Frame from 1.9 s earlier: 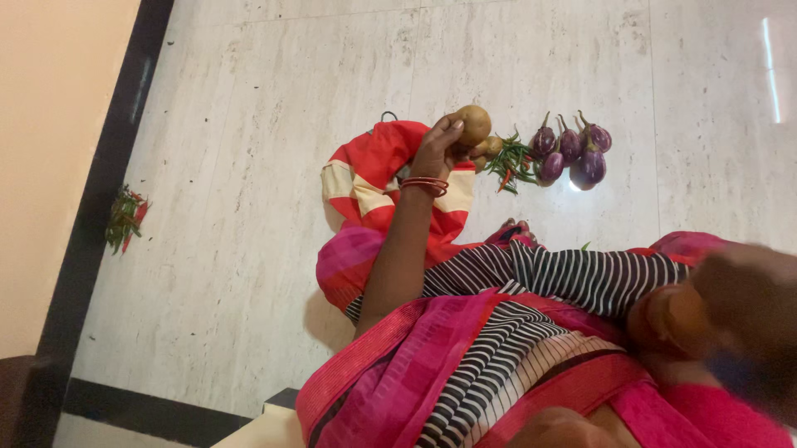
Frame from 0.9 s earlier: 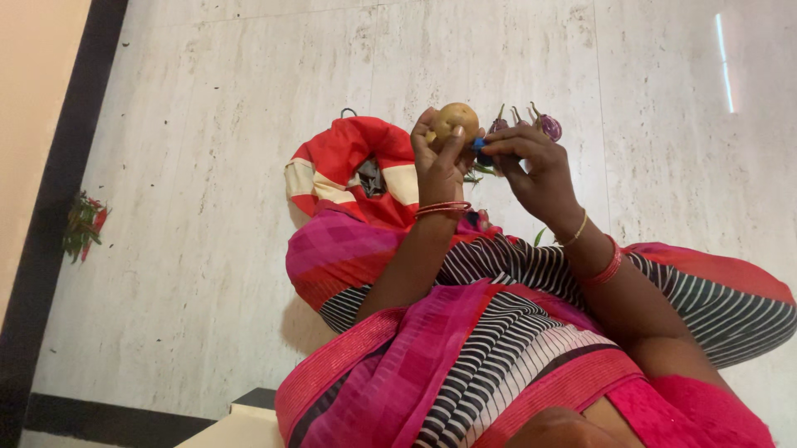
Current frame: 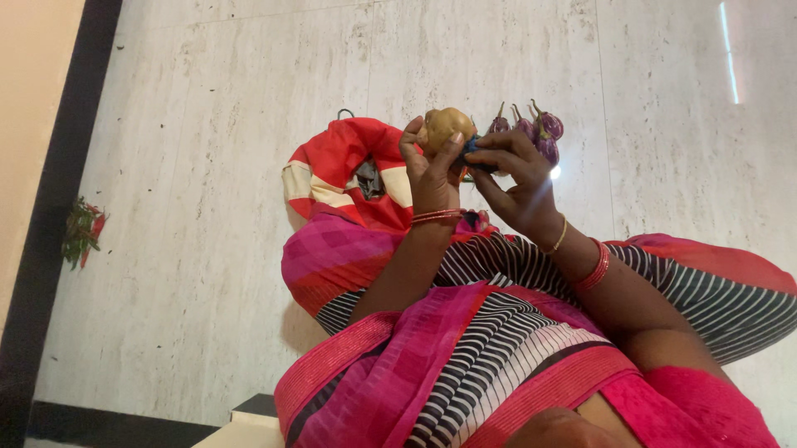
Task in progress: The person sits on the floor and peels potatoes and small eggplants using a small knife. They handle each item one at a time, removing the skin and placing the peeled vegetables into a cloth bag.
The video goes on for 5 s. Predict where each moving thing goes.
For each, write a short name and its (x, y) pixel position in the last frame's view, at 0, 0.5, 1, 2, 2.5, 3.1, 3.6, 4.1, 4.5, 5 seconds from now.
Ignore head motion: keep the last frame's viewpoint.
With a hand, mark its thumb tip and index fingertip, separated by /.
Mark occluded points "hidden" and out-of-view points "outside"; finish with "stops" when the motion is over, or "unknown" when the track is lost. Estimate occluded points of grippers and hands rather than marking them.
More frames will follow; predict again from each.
large yellow-brown potato: (448, 131) (468, 153) (455, 135) (447, 132) (460, 132) (468, 156) (442, 144) (460, 132) (482, 142) (453, 136)
small blue peeling tool: (474, 151) (492, 134) (480, 143) (467, 155) (486, 143) (494, 137) (460, 164) (485, 146) (506, 128) (474, 152)
left hand: (456, 141)/(424, 122) (477, 146)/(464, 129) (440, 135)/(447, 118) (447, 138)/(428, 125) (460, 144)/(438, 126) (481, 147)/(475, 127) (423, 140)/(429, 123) (444, 140)/(442, 121) (488, 156)/(470, 122) (458, 144)/(436, 121)
right hand: (476, 171)/(473, 156) (496, 147)/(494, 135) (484, 160)/(482, 149) (471, 174)/(465, 163) (488, 159)/(486, 152) (497, 148)/(499, 130) (462, 185)/(458, 169) (484, 158)/(488, 148) (510, 137)/(512, 124) (477, 167)/(476, 150)

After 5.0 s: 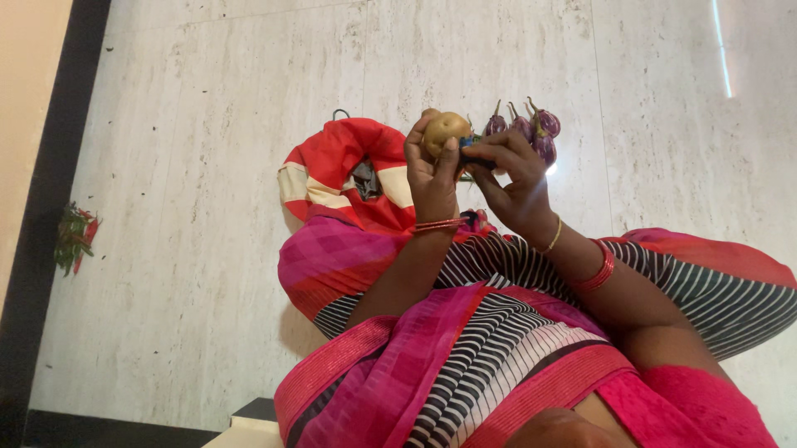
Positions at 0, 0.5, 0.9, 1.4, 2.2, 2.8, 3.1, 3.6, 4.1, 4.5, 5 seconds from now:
large yellow-brown potato: (447, 134) (465, 133) (467, 137) (468, 138) (454, 132) (460, 141) (477, 155) (441, 143) (461, 137) (468, 147) (447, 136)
small blue peeling tool: (468, 149) (489, 134) (492, 133) (488, 131) (478, 138) (490, 139) (495, 130) (461, 158) (487, 142) (494, 132) (481, 173)
left hand: (452, 142)/(430, 119) (453, 140)/(443, 132) (477, 151)/(446, 129) (489, 157)/(461, 117) (464, 144)/(437, 114) (468, 150)/(442, 125) (487, 154)/(481, 129) (434, 140)/(431, 120) (447, 139)/(443, 127) (481, 152)/(462, 123) (449, 141)/(432, 118)
right hand: (472, 165)/(470, 148) (493, 145)/(491, 131) (495, 141)/(492, 128) (495, 144)/(487, 136) (480, 156)/(478, 146) (493, 149)/(497, 144) (501, 139)/(502, 130) (460, 174)/(458, 165) (486, 151)/(487, 144) (496, 143)/(498, 133) (467, 173)/(463, 164)

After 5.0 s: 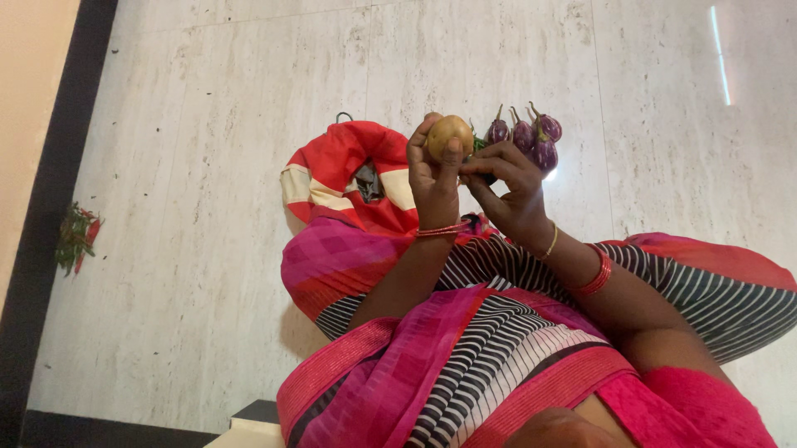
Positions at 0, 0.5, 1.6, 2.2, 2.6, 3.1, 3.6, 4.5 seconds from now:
large yellow-brown potato: (450, 138) (463, 142) (451, 144) (491, 156) (466, 147) (452, 142) (472, 146) (468, 139)
small blue peeling tool: (483, 175) (492, 148) (468, 156) (503, 130) (490, 136) (470, 158) (494, 140) (492, 143)
left hand: (451, 144)/(435, 121) (462, 146)/(444, 137) (436, 142)/(438, 132) (494, 158)/(484, 126) (475, 150)/(460, 124) (450, 144)/(431, 131) (471, 151)/(448, 139) (473, 149)/(446, 130)
right hand: (469, 175)/(466, 166) (492, 154)/(494, 147) (475, 170)/(469, 160) (510, 137)/(509, 128) (494, 149)/(492, 140) (473, 173)/(468, 163) (497, 146)/(496, 138) (488, 152)/(489, 144)

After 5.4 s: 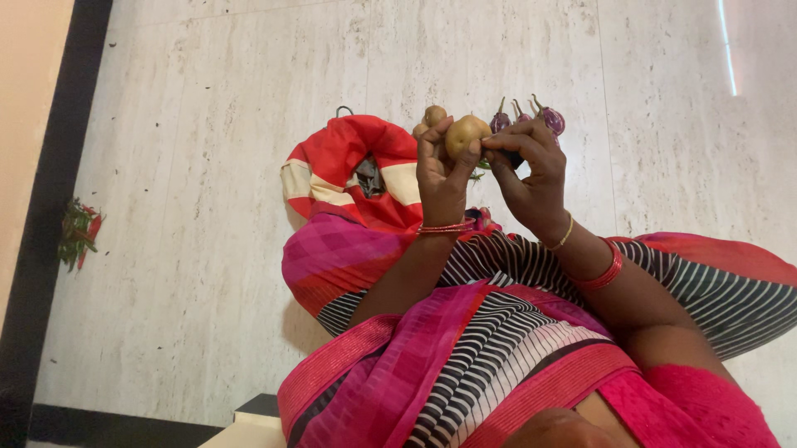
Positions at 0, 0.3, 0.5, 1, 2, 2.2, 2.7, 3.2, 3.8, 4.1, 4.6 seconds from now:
large yellow-brown potato: (468, 137) (476, 142) (486, 148) (456, 136) (471, 142) (470, 148) (461, 144) (488, 154) (468, 141) (473, 140) (495, 153)
small blue peeling tool: (509, 157) (497, 137) (505, 132) (478, 143) (499, 132) (497, 133) (491, 136) (508, 134) (495, 131) (503, 137) (512, 130)
left hand: (473, 145)/(453, 121) (489, 151)/(467, 123) (498, 156)/(479, 124) (456, 140)/(440, 117) (480, 145)/(472, 130) (485, 148)/(467, 135) (467, 139)/(454, 130) (508, 162)/(494, 130) (476, 146)/(450, 128) (483, 149)/(464, 115) (512, 164)/(495, 123)
right hand: (488, 151)/(489, 141) (500, 139)/(501, 132) (509, 135)/(508, 126) (479, 159)/(477, 150) (501, 143)/(502, 135) (500, 143)/(499, 135) (488, 151)/(486, 143) (512, 133)/(509, 124) (501, 142)/(498, 134) (506, 139)/(502, 131) (516, 130)/(515, 120)

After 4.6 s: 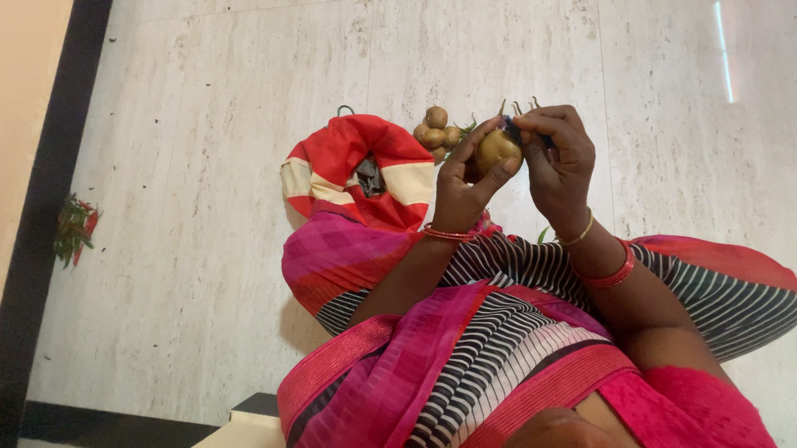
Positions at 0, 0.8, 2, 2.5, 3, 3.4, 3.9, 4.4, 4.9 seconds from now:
large yellow-brown potato: (497, 153) (492, 150) (488, 151) (486, 148) (491, 155) (465, 136) (472, 134) (479, 142) (471, 137)
small blue peeling tool: (514, 131) (509, 132) (506, 136) (506, 136) (503, 133) (491, 139) (492, 143) (499, 139) (492, 141)
left hand: (514, 164)/(497, 123) (500, 157)/(483, 127) (494, 155)/(483, 124) (493, 155)/(474, 130) (494, 156)/(488, 129) (451, 135)/(450, 120) (445, 132)/(463, 114) (466, 141)/(481, 122) (440, 134)/(463, 124)
right hand: (519, 131)/(518, 121) (517, 133)/(513, 125) (511, 135)/(509, 127) (512, 136)/(509, 126) (510, 136)/(509, 127) (495, 146)/(492, 139) (495, 146)/(495, 139) (503, 140)/(503, 132) (496, 143)/(495, 135)

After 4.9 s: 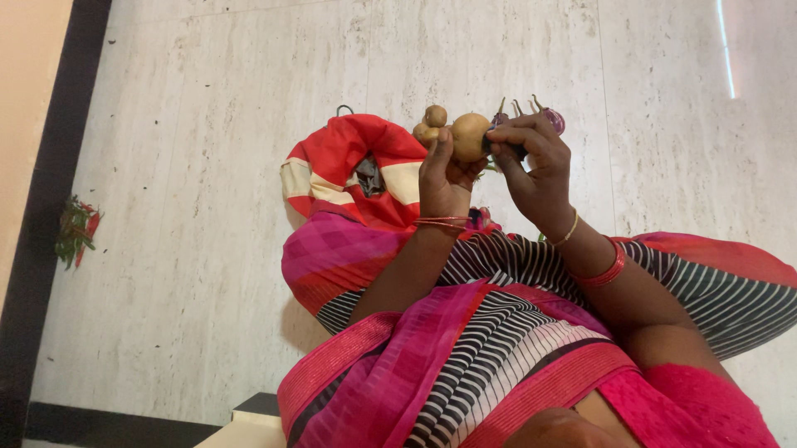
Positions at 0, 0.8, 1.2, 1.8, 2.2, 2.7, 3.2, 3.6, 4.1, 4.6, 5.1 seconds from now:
large yellow-brown potato: (470, 137) (497, 156) (466, 152) (479, 142) (470, 144) (458, 146) (469, 159) (455, 155) (471, 152) (483, 142) (478, 110)
small blue peeling tool: (491, 141) (506, 129) (486, 143) (482, 145) (491, 130) (473, 150) (492, 143) (480, 148) (490, 147) (504, 136) (493, 104)
left hand: (439, 133)/(461, 123) (487, 146)/(496, 135) (437, 130)/(461, 131) (460, 131)/(486, 122) (468, 138)/(490, 126) (430, 132)/(457, 127) (446, 136)/(470, 138) (436, 135)/(446, 130) (445, 133)/(477, 123) (470, 128)/(474, 109) (400, 120)/(400, 109)
right hand: (495, 142)/(493, 135) (514, 132)/(513, 122) (494, 153)/(489, 143) (492, 153)/(485, 147) (496, 148)/(490, 137) (478, 167)/(467, 158) (496, 145)/(494, 134) (484, 156)/(483, 144) (494, 147)/(494, 140) (478, 164)/(483, 117) (471, 120)/(479, 92)

